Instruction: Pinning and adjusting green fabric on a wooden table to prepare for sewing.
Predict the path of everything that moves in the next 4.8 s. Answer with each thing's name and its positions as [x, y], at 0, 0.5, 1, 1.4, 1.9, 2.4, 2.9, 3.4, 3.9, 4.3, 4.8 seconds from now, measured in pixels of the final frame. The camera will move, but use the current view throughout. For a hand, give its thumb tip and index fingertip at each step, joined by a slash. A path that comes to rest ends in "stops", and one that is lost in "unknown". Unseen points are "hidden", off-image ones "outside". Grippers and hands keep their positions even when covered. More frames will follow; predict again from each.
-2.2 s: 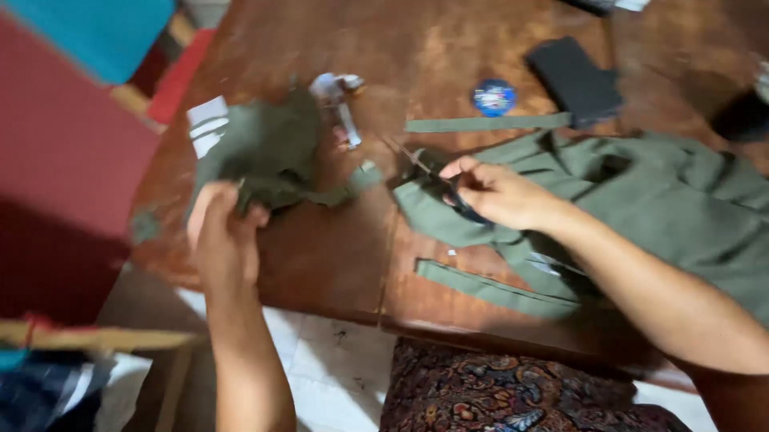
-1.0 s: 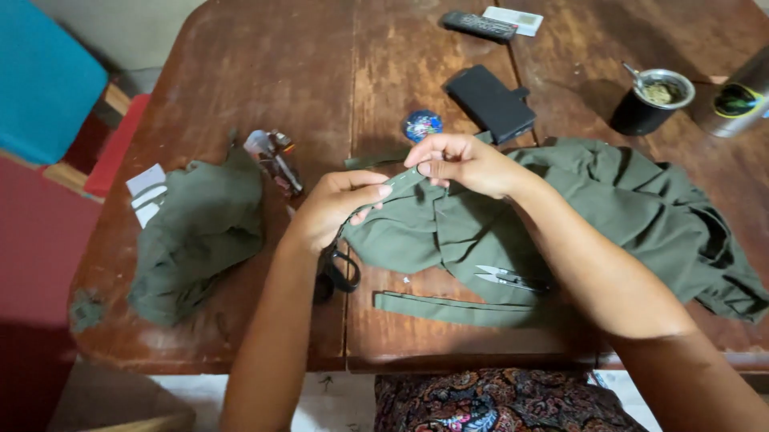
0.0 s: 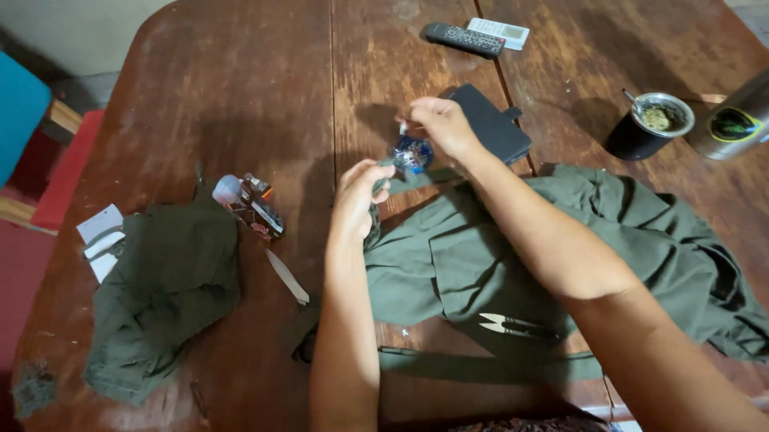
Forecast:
ragged green fabric strip: [377, 198] [368, 193] [371, 195] [371, 197] [367, 200] [365, 195] [350, 191] [351, 194] [358, 177] [323, 189] [350, 203]
left hand: [393, 170]/[390, 172] [361, 179]/[368, 165] [380, 156]/[365, 167] [383, 162]/[364, 170] [366, 163]/[353, 172] [362, 166]/[358, 171] [344, 169]/[346, 170] [340, 168]/[339, 176] [339, 177]/[342, 196] [318, 162]/[324, 158] [346, 162]/[360, 151]
right hand: [404, 113]/[401, 108] [391, 151]/[379, 147] [384, 164]/[379, 153] [382, 166]/[381, 157] [419, 148]/[414, 137] [390, 168]/[388, 159] [405, 156]/[405, 141] [405, 173]/[397, 171] [433, 92]/[432, 93] [425, 122]/[423, 119] [380, 146]/[383, 141]

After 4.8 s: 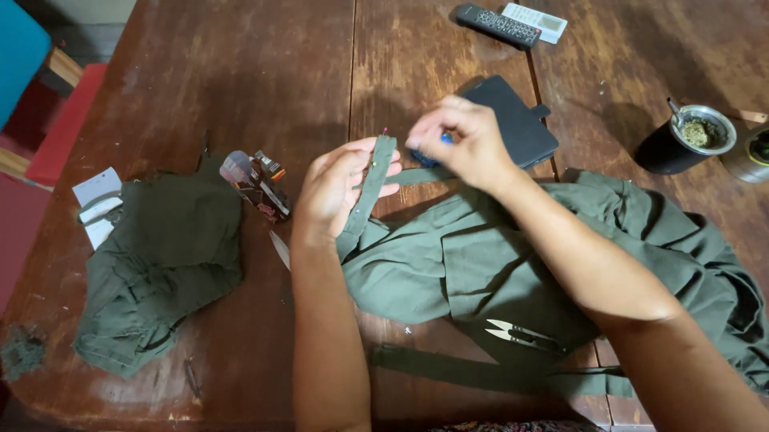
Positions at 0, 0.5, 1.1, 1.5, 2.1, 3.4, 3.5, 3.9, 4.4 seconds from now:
ragged green fabric strip: [368, 198] [372, 204] [374, 206] [378, 204] [381, 196] [364, 203] [363, 203] [326, 209] [337, 183]
left hand: [368, 154]/[384, 143] [395, 178]/[392, 133] [388, 178]/[374, 123] [388, 184]/[378, 133] [387, 188]/[380, 132] [375, 180]/[380, 154] [376, 177]/[378, 154] [335, 165]/[332, 145] [310, 142]/[301, 110]
right hand: [406, 141]/[410, 135] [383, 168]/[380, 158] [387, 171]/[384, 162] [397, 175]/[406, 172] [409, 132]/[405, 135] [402, 131]/[400, 138] [401, 132]/[399, 139] [431, 103]/[425, 107] [436, 134]/[432, 133]

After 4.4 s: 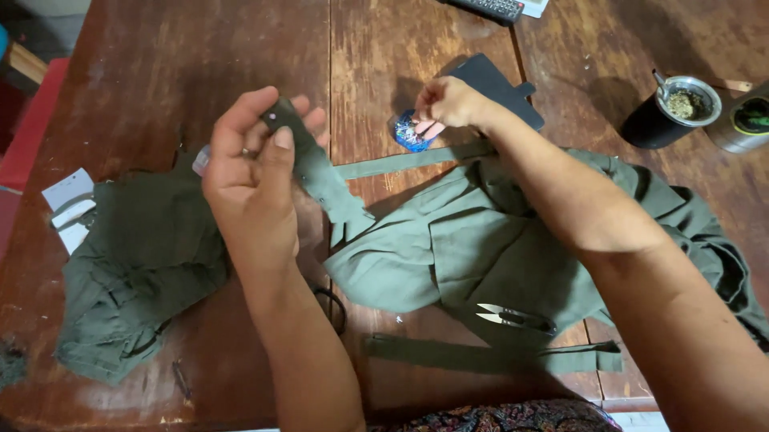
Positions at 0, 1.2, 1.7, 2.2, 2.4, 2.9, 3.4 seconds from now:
ragged green fabric strip: [317, 174] [373, 180] [369, 177] [371, 173] [366, 178] [376, 163] [378, 165]
left hand: [284, 131]/[272, 96] [358, 122]/[361, 124] [370, 148]/[379, 138] [372, 161]/[378, 159] [366, 144]/[376, 148] [377, 154]/[358, 116] [374, 159]/[368, 149]
right hand: [422, 117]/[419, 116] [365, 140]/[360, 130] [407, 63]/[402, 55] [383, 100]/[380, 105] [429, 98]/[412, 105] [371, 118]/[369, 107] [389, 92]/[387, 92]

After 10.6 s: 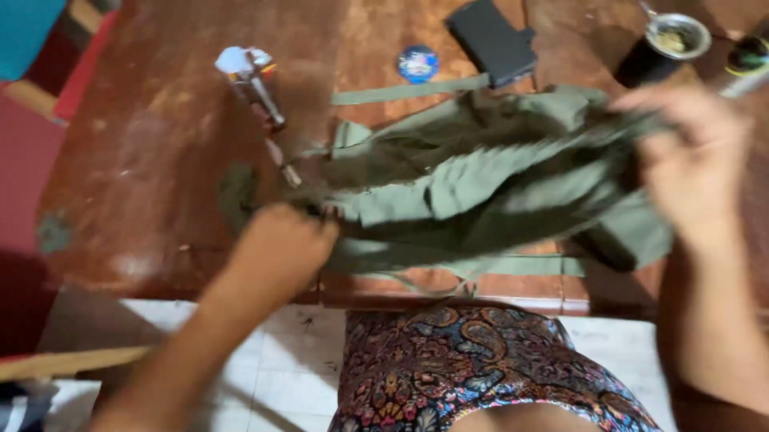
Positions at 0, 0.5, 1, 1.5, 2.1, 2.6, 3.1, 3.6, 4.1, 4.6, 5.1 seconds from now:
green garment piece with elastic waistband: [475, 198] [456, 224] [453, 227] [453, 206] [445, 200] [444, 205] [442, 204] [465, 203] [481, 204] [473, 207] [491, 212]
left hand: [310, 250]/[318, 241] [333, 281]/[318, 244] [300, 286]/[300, 267] [259, 227]/[245, 225] [253, 219]/[253, 212] [313, 235]/[305, 217] [310, 257]/[319, 231] [312, 243]/[322, 241] [313, 240]/[335, 239] [335, 247]/[353, 241] [338, 247]/[353, 216]
right hand: [649, 127]/[620, 109] [577, 235]/[572, 188] [599, 247]/[604, 234] [645, 192]/[659, 213] [621, 195]/[647, 203] [576, 193]/[598, 190] [560, 252]/[567, 229] [620, 208]/[637, 209] [627, 193]/[654, 207] [610, 238]/[614, 198] [631, 213]/[644, 210]

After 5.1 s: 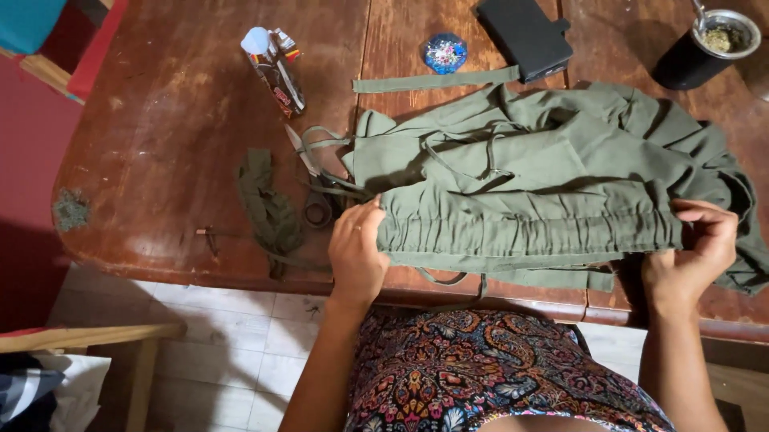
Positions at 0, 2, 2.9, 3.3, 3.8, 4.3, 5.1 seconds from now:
green garment piece with elastic waistband: [523, 214] [523, 198] [523, 201] [524, 198] [523, 198] [525, 200] [506, 213]
left hand: [361, 242]/[379, 212] [326, 233]/[325, 219] [324, 240]/[327, 231] [324, 239]/[326, 232] [323, 241]/[325, 234] [332, 225]/[328, 235] [326, 218]/[328, 232]
right hand: [671, 222]/[686, 219] [677, 235]/[709, 198] [713, 236]/[718, 244] [704, 218]/[704, 237] [710, 232]/[699, 236] [714, 210]/[721, 224] [709, 219]/[711, 233]

